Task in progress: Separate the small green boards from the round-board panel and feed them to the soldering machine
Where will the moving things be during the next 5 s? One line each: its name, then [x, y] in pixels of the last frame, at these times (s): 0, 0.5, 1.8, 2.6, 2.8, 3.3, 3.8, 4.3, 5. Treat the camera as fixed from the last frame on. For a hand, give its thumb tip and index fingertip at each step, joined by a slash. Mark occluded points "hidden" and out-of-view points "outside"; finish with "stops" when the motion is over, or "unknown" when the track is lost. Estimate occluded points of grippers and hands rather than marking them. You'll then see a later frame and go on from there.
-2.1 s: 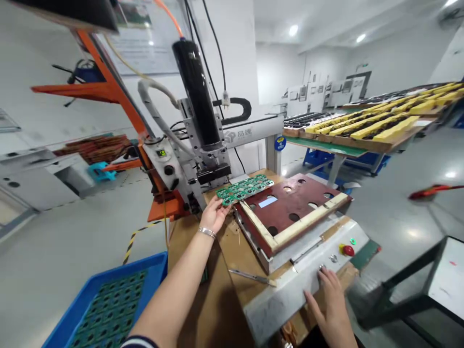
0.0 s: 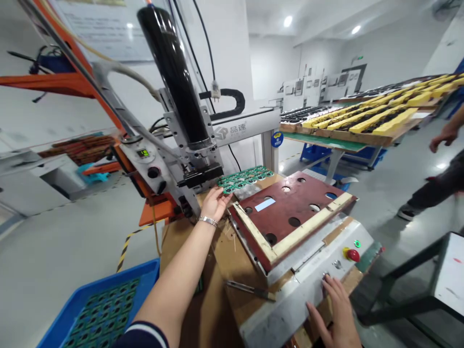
green panel of ten round circuit boards: [243, 179] [241, 178] [231, 185] [233, 182] [234, 182] [232, 181] [232, 182] [223, 188] [222, 189]
left hand: [217, 183]/[219, 180] [215, 184]/[218, 181] [204, 196]/[207, 193] [207, 192]/[210, 189] [207, 191]/[210, 188] [204, 192]/[207, 189] [207, 193]/[209, 191] [196, 202]/[197, 199] [193, 202]/[196, 197]

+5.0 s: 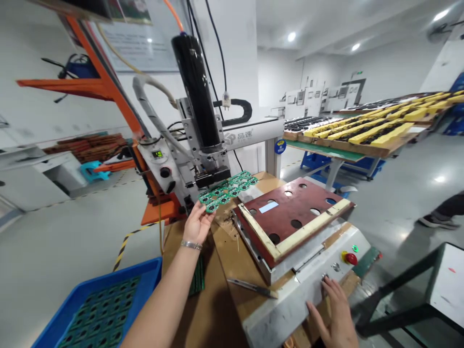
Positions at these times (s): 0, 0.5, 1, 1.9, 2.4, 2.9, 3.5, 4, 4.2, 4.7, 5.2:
green panel of ten round circuit boards: [228, 190] [229, 189] [227, 191] [217, 197] [218, 196] [218, 197] [218, 196] [215, 200] [211, 204] [208, 205] [206, 207]
left hand: [201, 202]/[204, 197] [202, 200]/[204, 196] [202, 203]/[202, 198] [195, 214]/[192, 207] [196, 214]/[191, 206] [196, 214]/[192, 206] [196, 213]/[192, 206] [193, 219]/[189, 211] [189, 223]/[185, 216] [184, 227]/[179, 220] [182, 228]/[177, 222]

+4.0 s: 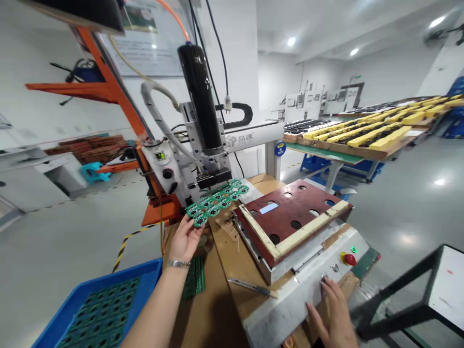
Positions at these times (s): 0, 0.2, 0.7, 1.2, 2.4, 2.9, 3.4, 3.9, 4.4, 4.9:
green panel of ten round circuit boards: [216, 201] [213, 204] [209, 206] [208, 207] [191, 241] outside outside outside outside outside
thin wooden toothpick: hidden hidden hidden hidden hidden hidden [240, 275] outside outside outside
left hand: [195, 219]/[190, 211] [191, 223]/[187, 217] [186, 227]/[181, 220] [184, 228]/[179, 222] [158, 274]/[151, 267] outside outside outside outside outside
right hand: [310, 305]/[321, 283] [310, 305]/[321, 282] [309, 304]/[320, 282] [310, 304]/[320, 282] [306, 325]/[300, 308] unknown

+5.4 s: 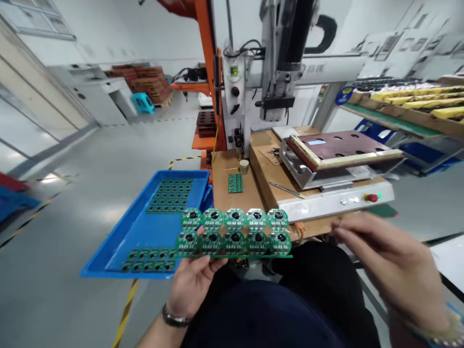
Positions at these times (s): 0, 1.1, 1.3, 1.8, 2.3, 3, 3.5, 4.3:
green panel of ten round circuit boards: [234, 233] [226, 246] [226, 248] [226, 247] [225, 246] [224, 249] stops
thin wooden toothpick: [330, 230] [301, 260] [300, 260] [300, 260] [308, 259] [303, 260] [303, 266] [309, 268]
left hand: [209, 253]/[201, 227] [204, 265]/[190, 233] [205, 265]/[190, 233] [205, 266]/[191, 233] [203, 265]/[190, 234] [199, 266]/[187, 235] [200, 265]/[188, 236] [196, 265]/[186, 237]
right hand: [340, 230]/[335, 225] [316, 269]/[309, 270] [316, 269]/[309, 269] [316, 271]/[308, 271] [323, 269]/[316, 272] [319, 271]/[312, 273] [319, 276]/[312, 277] [326, 279]/[321, 284]

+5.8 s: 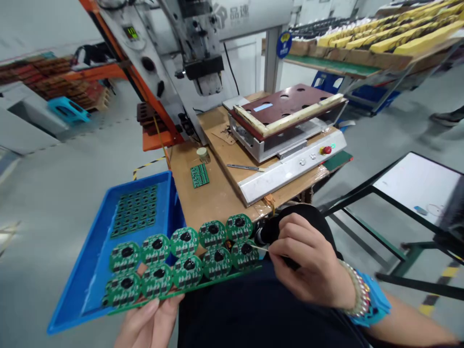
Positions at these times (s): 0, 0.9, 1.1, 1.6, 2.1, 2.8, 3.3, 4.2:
green panel of ten round circuit boards: [186, 258] [186, 258] [186, 257] [186, 257] [192, 261] [194, 266] stops
thin wooden toothpick: [260, 247] [264, 248] [262, 256] [261, 256] [268, 239] stops
left hand: [153, 291]/[136, 260] [154, 291]/[134, 259] [153, 291]/[133, 260] [155, 292]/[134, 262] [157, 294]/[143, 262] [158, 295]/[145, 264] [159, 294]/[147, 264] [157, 293]/[144, 262]
right hand: [277, 253]/[269, 260] [280, 255]/[275, 263] [278, 259]/[272, 269] [278, 259]/[272, 268] [284, 244]/[279, 249] stops

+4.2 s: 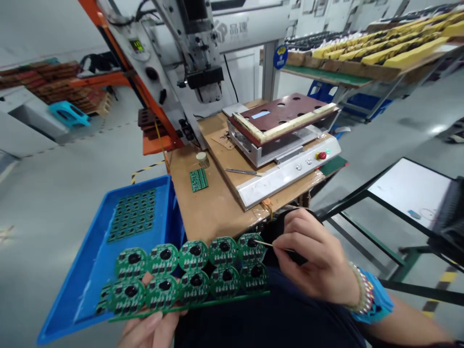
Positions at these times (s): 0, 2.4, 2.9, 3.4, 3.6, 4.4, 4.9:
green panel of ten round circuit boards: [194, 272] hidden [191, 272] [195, 268] [204, 269] [205, 277] [207, 277]
thin wooden toothpick: [264, 244] [266, 245] [267, 248] [267, 254] [255, 250] [249, 253] [245, 253]
right hand: [282, 247]/[273, 253] [285, 250]/[277, 257] [286, 254]/[278, 261] [284, 256]/[278, 264] [272, 253]/[264, 257] [265, 254]/[256, 261] [262, 254]/[254, 260]

